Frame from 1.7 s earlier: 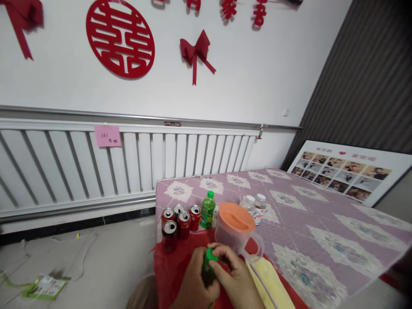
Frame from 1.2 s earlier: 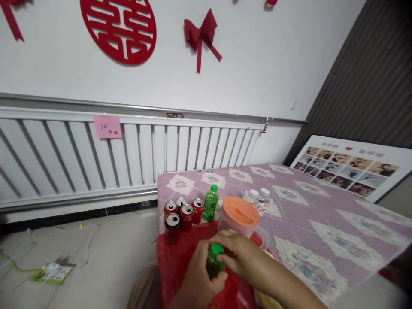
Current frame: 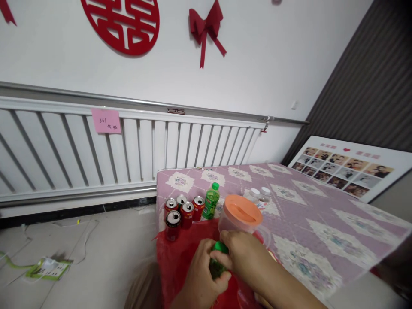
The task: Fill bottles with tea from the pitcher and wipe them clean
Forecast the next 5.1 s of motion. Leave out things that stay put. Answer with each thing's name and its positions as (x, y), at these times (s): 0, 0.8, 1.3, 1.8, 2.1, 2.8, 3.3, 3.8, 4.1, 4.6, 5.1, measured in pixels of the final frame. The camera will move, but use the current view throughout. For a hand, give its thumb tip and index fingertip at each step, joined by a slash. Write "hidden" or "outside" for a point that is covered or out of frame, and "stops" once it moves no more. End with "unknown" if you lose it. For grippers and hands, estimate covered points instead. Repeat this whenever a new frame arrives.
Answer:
green plastic bottle: (218, 263) (214, 265) (215, 267) (214, 268) (214, 266) (215, 273) (214, 272) (214, 271) (215, 271) (211, 269) (215, 270)
yellow cloth with purple trim: (273, 289) (273, 289) (273, 289) (273, 289) (273, 289) (273, 289) (269, 282) (275, 280) (301, 307) (222, 275) (222, 281)
green bottle cap: (220, 248) (219, 250) (220, 251) (219, 251) (219, 250) (213, 250) (211, 249) (212, 248) stops
left hand: (221, 275)/(221, 252) (220, 272)/(221, 254) (224, 275)/(223, 253) (223, 275)/(220, 250) (223, 275)/(220, 249) (220, 271)/(213, 248) (219, 271)/(212, 246) (219, 270)/(213, 245) (219, 273)/(215, 247) (228, 282)/(224, 247) (221, 275)/(216, 247)
right hand: (216, 252)/(221, 253) (217, 256)/(221, 250) (218, 260)/(218, 246) (217, 257)/(214, 241) (215, 257)/(216, 236) (255, 272)/(250, 267) (255, 269)/(263, 253) (284, 277)/(282, 258) (312, 291)/(312, 277) (231, 271)/(233, 240) (227, 285)/(229, 254)

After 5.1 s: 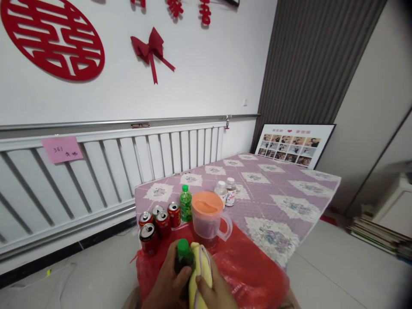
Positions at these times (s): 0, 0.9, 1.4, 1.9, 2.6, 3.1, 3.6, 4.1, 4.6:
green plastic bottle: (184, 265) (181, 270) (182, 271) (180, 272) (179, 274) stops
yellow cloth with purple trim: (200, 275) (199, 269) (199, 281) (198, 272) (197, 272) (196, 282) (195, 284) (195, 271) (198, 280)
green bottle cap: (183, 246) (181, 249) (180, 250) (180, 252) (179, 254) stops
left hand: (188, 267)/(185, 243) (182, 266)/(180, 245) (178, 265)/(178, 245) (183, 276)/(177, 249) (180, 275)/(177, 249) (178, 274)/(176, 251) (175, 274)/(176, 247) (180, 275)/(176, 250) (176, 278)/(175, 251)
right hand: (198, 275)/(201, 247) (200, 267)/(198, 237) (200, 282)/(191, 252) (199, 266)/(193, 240) (197, 264)/(193, 239) (198, 279)/(191, 250) (196, 277)/(190, 252) (197, 261)/(191, 236) (197, 269)/(190, 244)

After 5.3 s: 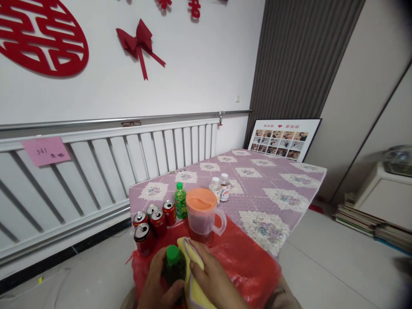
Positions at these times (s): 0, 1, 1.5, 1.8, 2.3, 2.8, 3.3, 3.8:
right hand: (193, 263)/(186, 239) (192, 264)/(183, 242) (192, 256)/(185, 232) (192, 271)/(183, 248) (192, 254)/(185, 232) (195, 276)/(185, 250) (193, 259)/(186, 235) (194, 270)/(185, 245)

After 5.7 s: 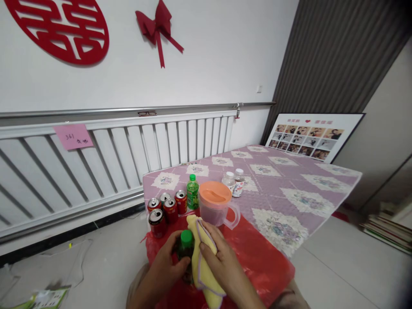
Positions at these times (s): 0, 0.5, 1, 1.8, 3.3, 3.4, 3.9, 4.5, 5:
yellow cloth with purple trim: (203, 259) (204, 265) (201, 246) (205, 268) (204, 272) (204, 272) (205, 261) (207, 272) (206, 269)
right hand: (204, 242)/(199, 221) (205, 252)/(199, 232) (196, 228)/(193, 212) (202, 264)/(200, 242) (202, 261)/(198, 239) (202, 263)/(198, 240) (204, 250)/(201, 226) (206, 265)/(199, 240) (205, 260)/(200, 237)

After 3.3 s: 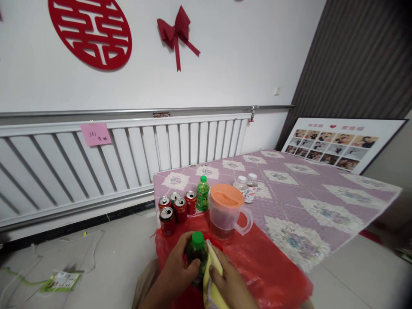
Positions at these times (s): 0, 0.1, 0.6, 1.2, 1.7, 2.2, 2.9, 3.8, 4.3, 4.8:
green plastic bottle: (197, 256) (197, 256) (197, 256) (198, 259) (199, 259) (196, 255) (193, 253) (192, 253) (193, 253) (188, 255)
yellow cloth with purple trim: (213, 276) (213, 276) (216, 263) (216, 275) (216, 272) (215, 272) (211, 274) (211, 276) (212, 253) (198, 251)
right hand: (212, 264)/(207, 241) (212, 266)/(207, 243) (215, 252)/(212, 228) (215, 269)/(209, 243) (215, 263)/(210, 239) (215, 263)/(211, 240) (208, 254)/(202, 233) (208, 256)/(199, 236) (214, 234)/(208, 213) (191, 238)/(179, 224)

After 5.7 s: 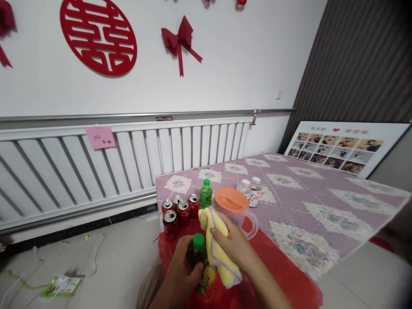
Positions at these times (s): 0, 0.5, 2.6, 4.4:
yellow cloth with purple trim: (219, 246) hidden (216, 266) hidden

